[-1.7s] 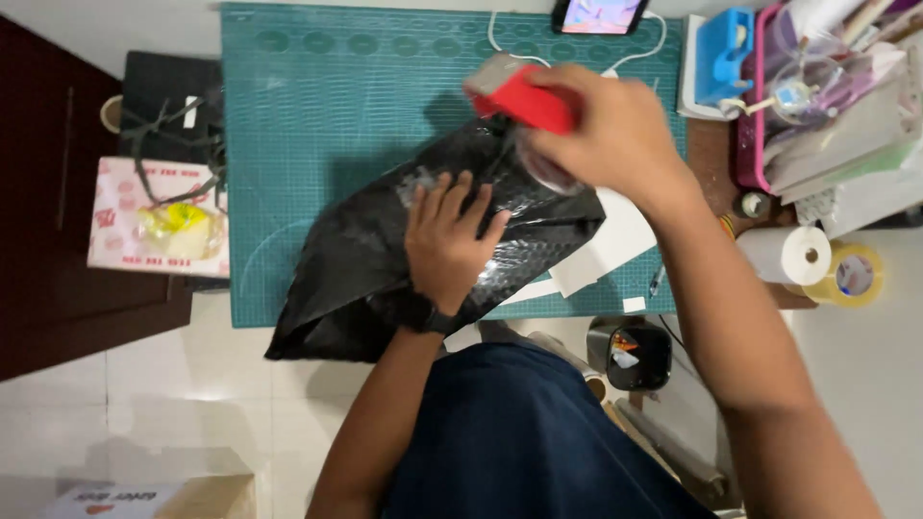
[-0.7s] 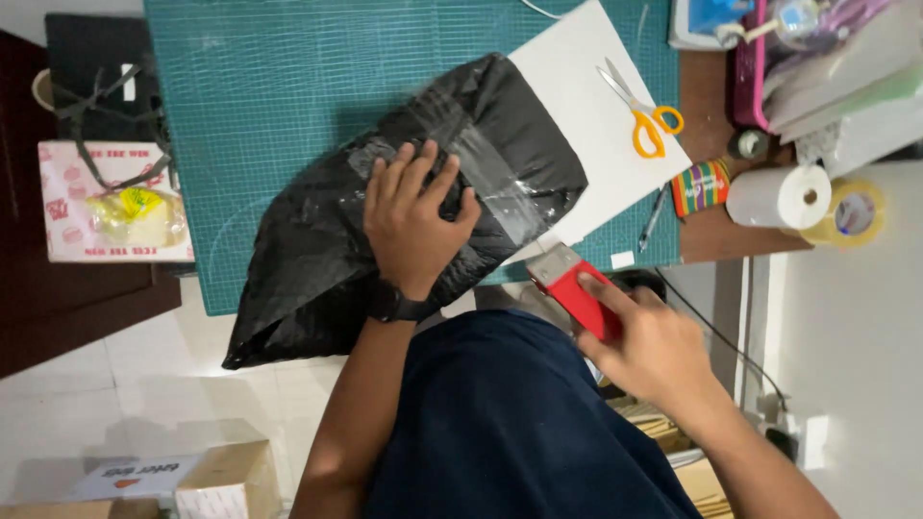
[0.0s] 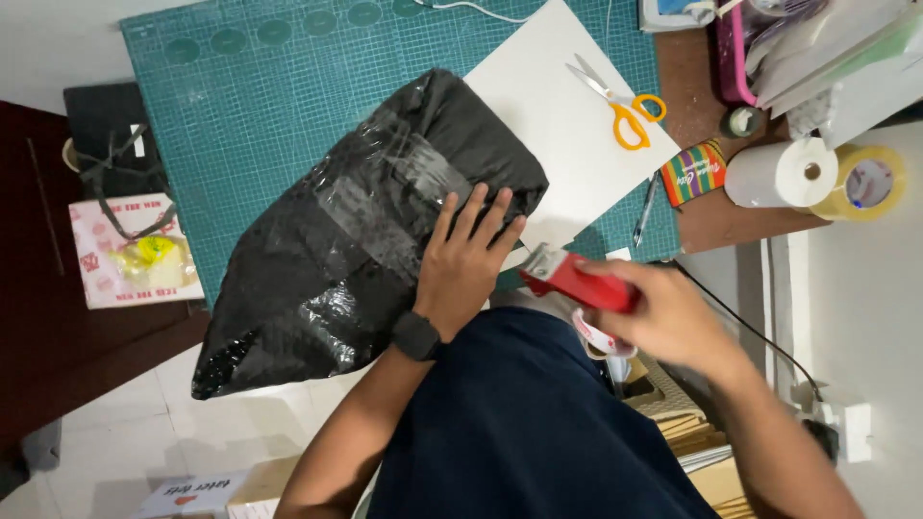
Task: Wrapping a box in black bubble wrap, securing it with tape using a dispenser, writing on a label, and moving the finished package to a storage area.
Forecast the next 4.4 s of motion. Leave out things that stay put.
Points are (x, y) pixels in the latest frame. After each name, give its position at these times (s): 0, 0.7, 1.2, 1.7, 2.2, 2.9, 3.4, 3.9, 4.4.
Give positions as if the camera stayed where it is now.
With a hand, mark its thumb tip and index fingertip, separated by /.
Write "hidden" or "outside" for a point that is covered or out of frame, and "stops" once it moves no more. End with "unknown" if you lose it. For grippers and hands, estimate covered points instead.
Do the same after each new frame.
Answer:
black bubble-wrapped package: (372, 238) (388, 221) (388, 221) (388, 232) (389, 220) (392, 203) (442, 182) (442, 182) (448, 201)
red tape dispenser: (580, 288) (515, 255) (543, 236) (526, 230) (550, 253) (583, 263) (582, 253) (578, 236) (573, 228)
left hand: (502, 240)/(526, 214) (465, 188)/(469, 203) (342, 12)/(344, 37) (387, 117)/(378, 108) (468, 90)/(446, 47) (557, 238)/(553, 202) (540, 191)/(546, 215) (400, 20)/(399, 44) (504, 76)/(472, 82)
right hand: (589, 320)/(574, 271) (521, 300)/(530, 246) (541, 278)/(557, 212) (531, 269)/(535, 217) (553, 298)/(555, 249) (590, 288)/(579, 253) (585, 291)/(605, 241) (577, 279)/(593, 220) (569, 271)/(582, 216)

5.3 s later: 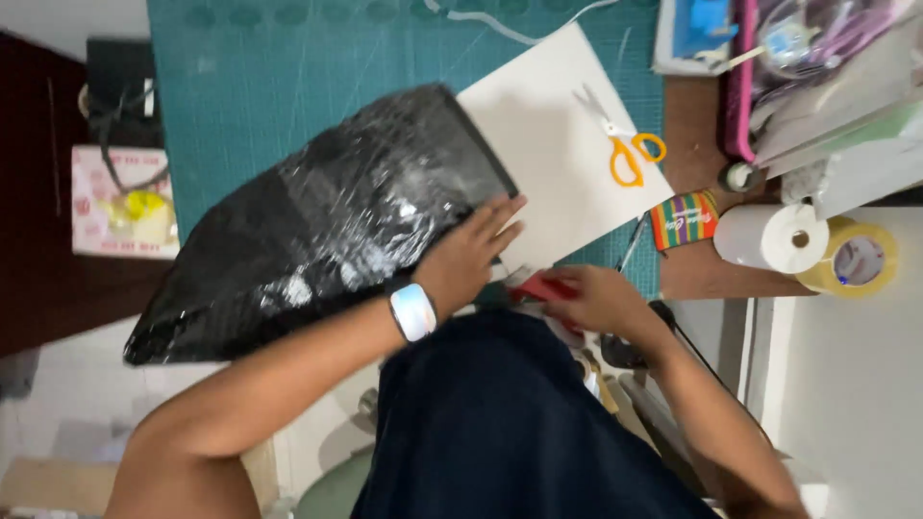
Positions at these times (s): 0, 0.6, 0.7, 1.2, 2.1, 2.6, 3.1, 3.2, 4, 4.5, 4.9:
black bubble-wrapped package: (329, 228) (287, 232) (287, 232) (287, 232) (360, 232) (340, 224) (351, 219) (352, 212) (317, 168) (330, 150) (332, 138)
red tape dispenser: (545, 293) (442, 311) (421, 290) (461, 325) (483, 314) (552, 221) (504, 234) stops
left hand: (501, 277)/(517, 236) (402, 243)/(415, 253) (388, 215)/(392, 236) (300, 60)/(314, 84) (398, 114)/(389, 76) (160, 151)/(216, 154) (243, 299)/(266, 269) (258, 318)/(248, 275) (295, 246)/(290, 235) (310, 212)/(296, 211) (298, 188)/(295, 192)
right hand: (543, 311)/(541, 280) (432, 355)/(451, 305) (410, 338)/(429, 284) (442, 365)/(464, 313) (475, 352)/(484, 314) (540, 248)/(553, 218) (409, 113)/(441, 63) (426, 140)/(444, 90) (334, 260)/(348, 244) (341, 220)/(356, 210) (339, 207)/(357, 192)

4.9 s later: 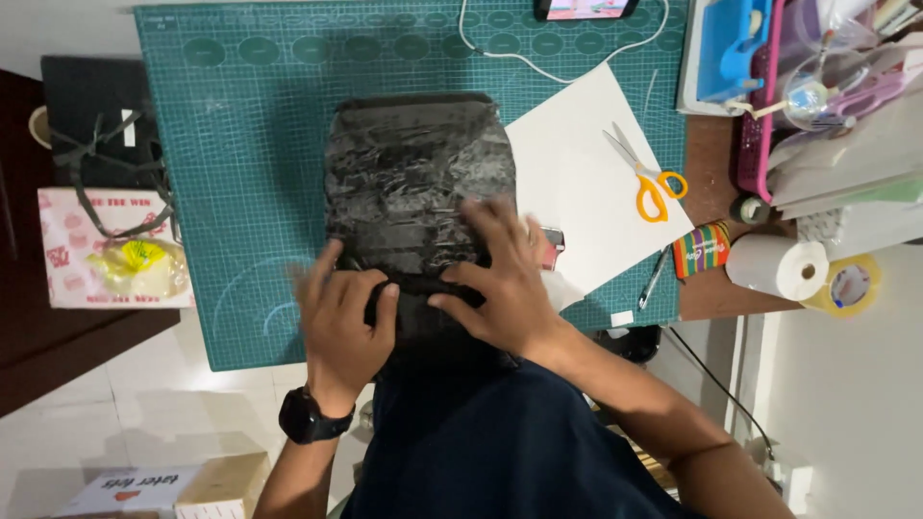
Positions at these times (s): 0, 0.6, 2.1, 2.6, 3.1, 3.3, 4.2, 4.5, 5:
black bubble-wrapped package: (421, 223) (419, 241) (412, 255) (411, 243) (396, 253) (395, 276) (410, 250) (416, 252) (406, 257)
red tape dispenser: (549, 257) (549, 257) (543, 273) (526, 260) (588, 252) (280, 298) (558, 346) (539, 332) (570, 394)
left hand: (394, 281)/(387, 282) (386, 276)/(372, 274) (418, 321)/(389, 279) (418, 317)/(387, 279) (408, 334)/(374, 293) (409, 332)/(368, 302) (419, 324)/(377, 301) (432, 333)/(385, 314) (481, 395)/(458, 352)
right hand: (431, 293)/(448, 277) (421, 292)/(439, 280) (549, 282)/(567, 258) (534, 265)/(552, 246) (591, 296)/(613, 211) (309, 324)/(262, 265) (585, 391)/(565, 335) (558, 369)/(540, 326) (598, 426)/(580, 390)

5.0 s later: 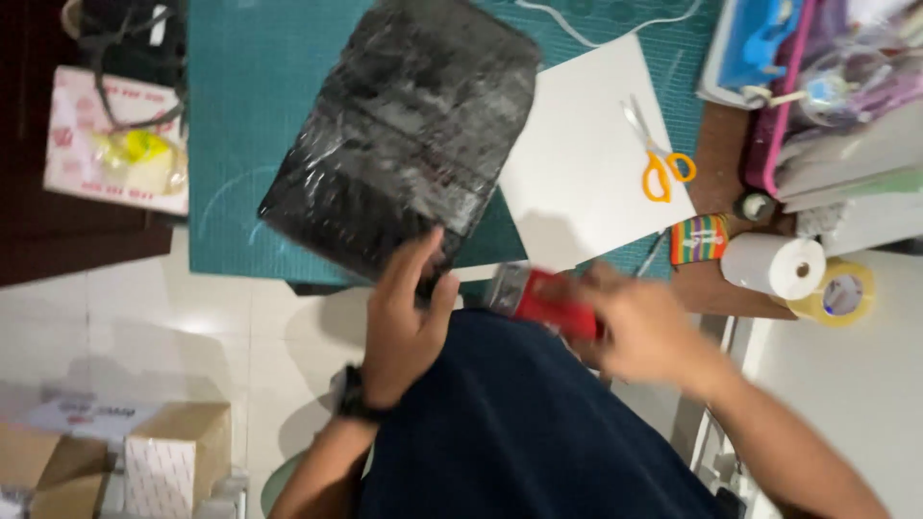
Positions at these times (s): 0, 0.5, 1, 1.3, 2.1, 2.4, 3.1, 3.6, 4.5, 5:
black bubble-wrapped package: (404, 141) (398, 148) (398, 148) (412, 156) (384, 155) (386, 162) (386, 162) (394, 158) (305, 129) (415, 162)
red tape dispenser: (545, 301) (450, 320) (547, 295) (501, 258) (552, 299) (528, 328) (526, 331) (517, 280) (552, 261) (596, 288)
left hand: (454, 275)/(438, 228) (397, 283)/(408, 289) (245, 115)/(251, 120) (291, 146)/(256, 106) (462, 288)/(461, 246) (465, 282)/(474, 261) (251, 151)/(251, 160) (287, 167)/(262, 115) (276, 267)/(271, 232) (484, 241)/(487, 208)
right hand: (568, 340)/(555, 304) (483, 355)/(454, 323) (567, 335)/(552, 288) (522, 293)/(495, 251) (565, 338)/(547, 287) (552, 362)/(528, 334) (542, 365)/(525, 323) (532, 298)/(539, 280) (554, 289)/(568, 250) (593, 325)/(610, 288)

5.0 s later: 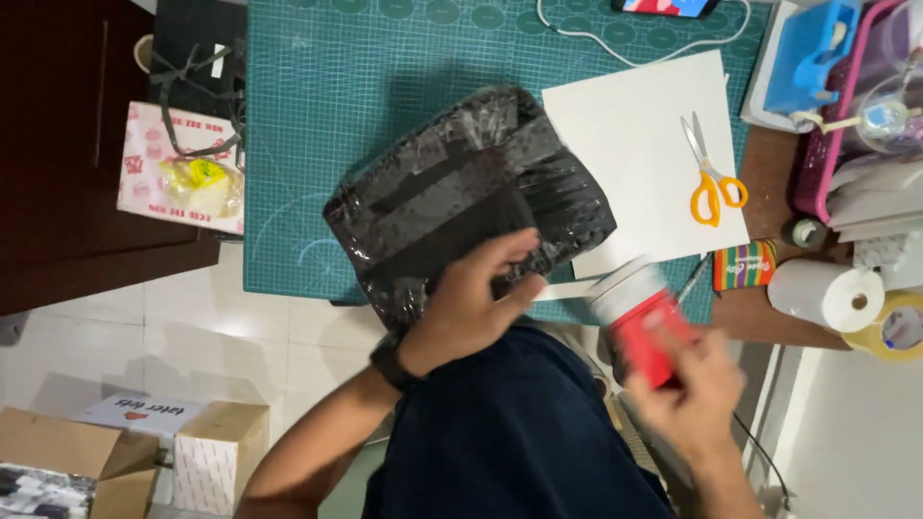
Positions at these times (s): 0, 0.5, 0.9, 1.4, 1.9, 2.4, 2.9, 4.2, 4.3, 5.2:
black bubble-wrapped package: (469, 202) (485, 208) (476, 214) (477, 208) (471, 204) (483, 207) (483, 207) (470, 214) (472, 212) (293, 176)
red tape dispenser: (643, 320) (539, 275) (566, 305) (581, 333) (586, 312) (543, 273) (556, 263) (638, 279) (650, 268) (650, 268)
black pen: (692, 278) (692, 278) (692, 278) (692, 278) (692, 278) (692, 278) (692, 278) (692, 278) (692, 278) (719, 278)
left hand: (536, 280)/(536, 244) (499, 187)/(511, 192) (467, 81)/(439, 58) (570, 206)/(584, 152) (574, 297)/(569, 272) (538, 200)/(532, 216) (486, 81)/(471, 9) (457, 86)/(445, 110) (430, 104)/(428, 115) (270, 329)/(253, 323)
right hand: (640, 357)/(658, 320) (550, 332)/(566, 283) (572, 347)/(590, 293) (588, 370)/(598, 318) (605, 349)/(610, 320) (560, 315)/(564, 271) (578, 298)/(590, 246) (607, 270)/(622, 240) (592, 237)/(592, 237) (734, 268)/(724, 267)

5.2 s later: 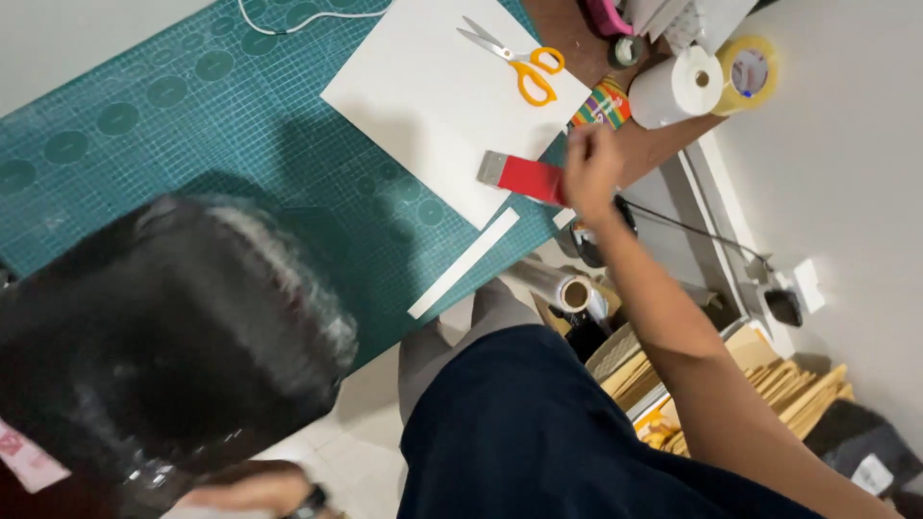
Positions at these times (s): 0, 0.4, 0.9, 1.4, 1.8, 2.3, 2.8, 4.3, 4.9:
black bubble-wrapped package: (159, 346) (310, 333) stops
white paper label strip: (463, 264) (463, 264) (394, 289) (409, 293) (413, 297) (415, 296) stops
black pen: (587, 146) (604, 148) (531, 192) (475, 219) (467, 226) (470, 228) (471, 228) (473, 228) (478, 223)
left hand: (252, 488)/(232, 497) (501, 288)/(498, 261) (449, 288)/(437, 273) (463, 284)/(446, 264) stops
right hand: (583, 136)/(576, 141) (600, 160)/(591, 150) (486, 200)/(483, 212) (439, 238)/(463, 233) (437, 240)/(458, 238) (439, 239)/(455, 237) (438, 240)/(459, 237) (437, 233)/(467, 230) (445, 228)/(467, 226)

